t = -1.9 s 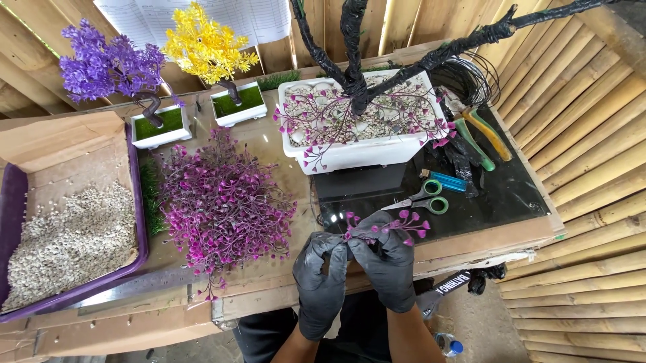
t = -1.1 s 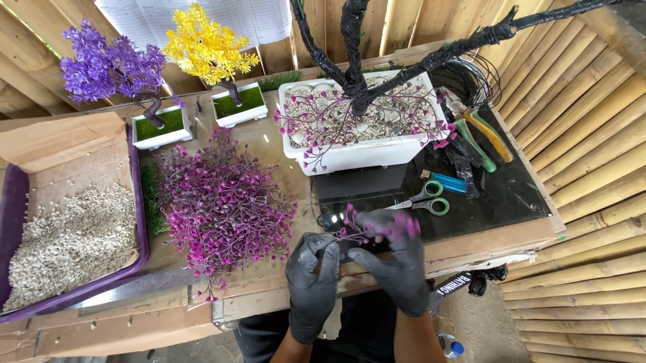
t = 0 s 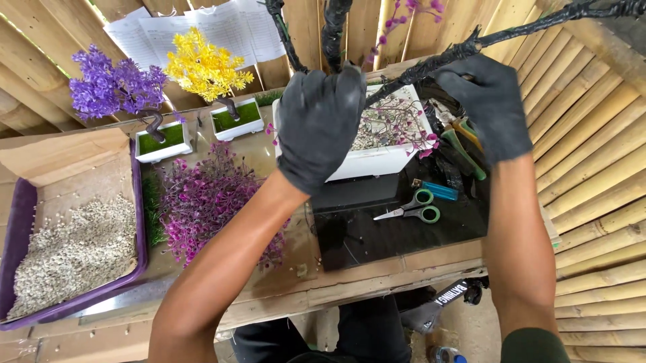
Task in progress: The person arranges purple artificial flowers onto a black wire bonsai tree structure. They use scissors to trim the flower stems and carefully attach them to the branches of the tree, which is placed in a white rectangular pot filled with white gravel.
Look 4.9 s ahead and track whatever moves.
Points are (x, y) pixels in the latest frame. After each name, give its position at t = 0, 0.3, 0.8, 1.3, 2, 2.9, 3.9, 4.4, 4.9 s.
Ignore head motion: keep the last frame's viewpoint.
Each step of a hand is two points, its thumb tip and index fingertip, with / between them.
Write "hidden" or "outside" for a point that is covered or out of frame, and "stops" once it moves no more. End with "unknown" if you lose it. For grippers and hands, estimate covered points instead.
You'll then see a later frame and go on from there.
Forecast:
purple flower sprig: (399, 25) (395, 28) (388, 31) (382, 30) (371, 39) (370, 43) (374, 41) (376, 40) (389, 47)
left hand: (348, 70)/(349, 75) (357, 77)/(360, 66) (341, 96)/(333, 92) (352, 91)/(324, 64) (359, 96)/(346, 95) (356, 106)/(344, 100) (347, 103)/(341, 89) (348, 102)/(340, 92) (350, 106)/(340, 97)
right hand: (438, 77)/(438, 71) (391, 58)/(380, 39) (380, 74)/(378, 61) (387, 67)/(379, 50) (384, 65)/(378, 50) (371, 75)/(372, 63) (371, 84)/(365, 72) (371, 83)/(364, 71) (383, 79)/(375, 78)

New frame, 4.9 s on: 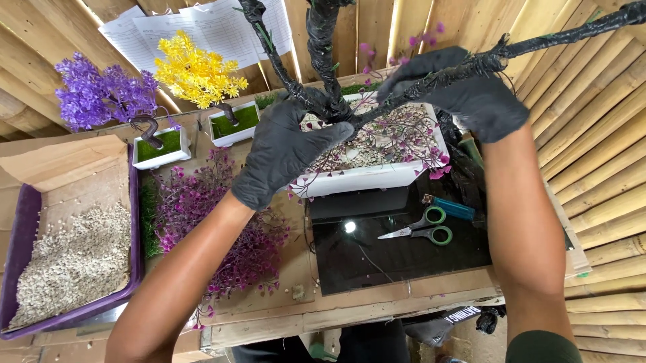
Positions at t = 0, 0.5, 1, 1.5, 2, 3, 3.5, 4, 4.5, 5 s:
purple flower sprig: (399, 54) (406, 71) (399, 75) stops
purple flower sprig: hidden hidden hidden hidden hidden (182, 242) (218, 251) (203, 257) (275, 255) (289, 243)
left hand: (351, 124)/(341, 112) (311, 142)/(295, 104) (277, 148)/(267, 117) (281, 152)/(273, 125) (220, 210)/(196, 176) (137, 257)/(181, 229) (197, 240)/(214, 228) (183, 264)/(177, 254) (252, 269)/(256, 261) (286, 261)/(273, 244)
right hand: (391, 91)/(382, 89) (478, 8)/outside (385, 87)/(372, 67) (377, 59)/(369, 55) (495, 114)/(502, 109) (394, 247)/(388, 240) (395, 246)/(388, 241) (394, 246)/(390, 240) (286, 274)/(285, 236) (295, 248)/(295, 237)

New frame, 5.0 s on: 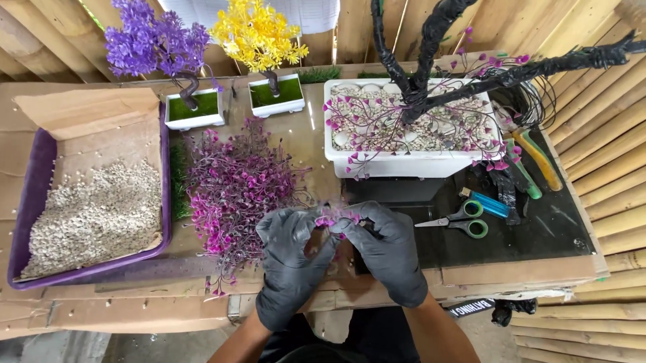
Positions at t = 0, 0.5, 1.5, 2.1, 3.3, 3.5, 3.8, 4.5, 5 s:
purple flower sprig: (336, 219) (369, 211) (360, 256) (449, 232) (633, 185) outside (603, 60) (603, 192) (621, 208)
left hand: (332, 236)/(319, 218) (309, 226)/(299, 233) (351, 248)/(341, 255) (385, 240)/(393, 229) (468, 117)/(480, 84) (473, 137)/(445, 136) (465, 174)/(491, 151) (537, 217)/(509, 195) (529, 207)/(509, 197)
right hand: (341, 224)/(343, 213) (377, 209)/(368, 212) (404, 245)/(408, 224) (424, 244)/(431, 232) (558, 185)/(558, 181) (572, 136)/(577, 127) (568, 89)/(558, 89) (522, 214)/(529, 194) (522, 231)/(535, 208)

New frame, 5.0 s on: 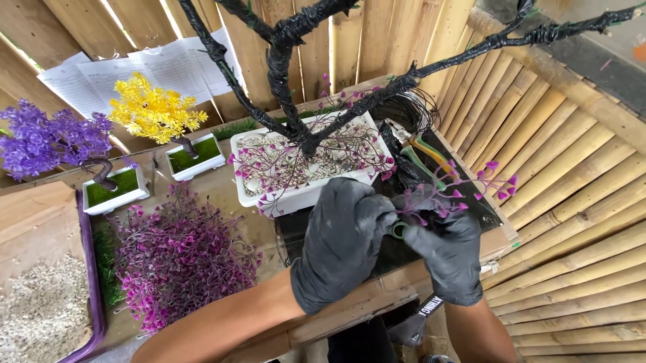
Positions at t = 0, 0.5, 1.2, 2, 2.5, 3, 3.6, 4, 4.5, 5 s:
purple flower sprig: (456, 192) (458, 55) (364, 27) (338, 20) (349, 35) (387, 54) (376, 85) (381, 92) (357, 80) (374, 93)
left hand: (387, 210)/(375, 205) (326, 177)/(318, 169) (311, 163)/(331, 126) (302, 156)/(328, 125) (320, 163)/(328, 129) (308, 161)/(325, 128) (326, 163)/(325, 124) (331, 168)/(329, 129) (339, 165)/(331, 119) (329, 138)/(323, 118)
right hand: (406, 228)/(411, 206) (416, 108)/(418, 100) (379, 77)/(369, 48) (342, 99)/(346, 56) (346, 105)/(343, 74) (390, 104)/(398, 109) (397, 76)/(372, 72) (395, 97)/(369, 77) (393, 87)/(362, 80) (376, 119)/(362, 107)

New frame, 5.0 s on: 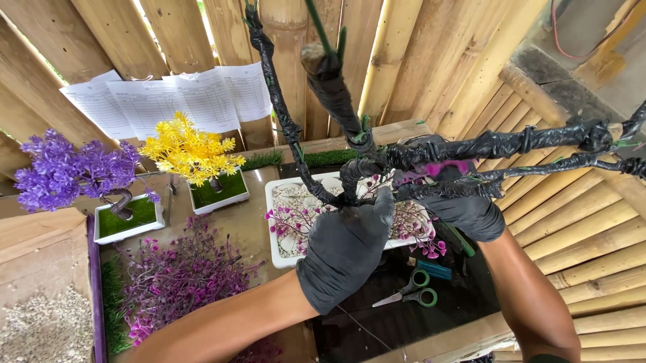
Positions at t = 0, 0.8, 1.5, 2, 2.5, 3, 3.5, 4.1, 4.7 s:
purple flower sprig: (432, 171) (443, 180) (439, 158) stops
purple flower sprig: hidden hidden hidden hidden (264, 338) (332, 306) (322, 322) outside (358, 346)
purple flower sprig: hidden hidden hidden hidden hidden (301, 362) outside outside outside
left hand: (374, 206)/(377, 194) (373, 209)/(384, 192) (321, 279)/(313, 244) (230, 355)/(225, 313) (218, 334)/(215, 327) (200, 335)/(197, 330) (192, 349)/(191, 344) outside outside
right hand: (421, 187)/(405, 169) (464, 187)/(445, 188) (458, 164)/(467, 151) (461, 299)/(458, 305) (278, 351)/(278, 337) (329, 305)/(326, 302) (322, 323)/(315, 314) (324, 356)/outside (354, 356)/(366, 345)

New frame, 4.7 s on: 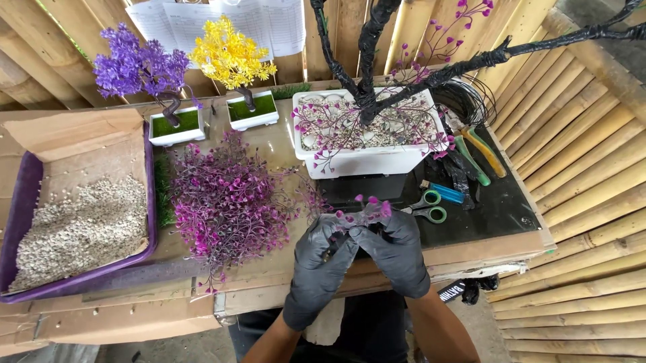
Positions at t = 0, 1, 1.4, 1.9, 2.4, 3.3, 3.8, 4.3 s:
purple flower sprig: (360, 214) (257, 169) (267, 74) (263, 82) (270, 77) (276, 80) (295, 86) (339, 82)
left hand: (354, 234)/(351, 226) (300, 171)/(298, 170) (327, 82)/(324, 85) (322, 80)/(322, 84) (328, 81)/(326, 82) (329, 90)/(325, 85) (319, 93)/(302, 75) (331, 84)/(326, 94)
right hand: (357, 230)/(367, 212) (359, 211)/(359, 194) (388, 185)/(391, 170) (388, 189)/(386, 182) (376, 148)/(380, 136) (351, 85)/(370, 66) stops

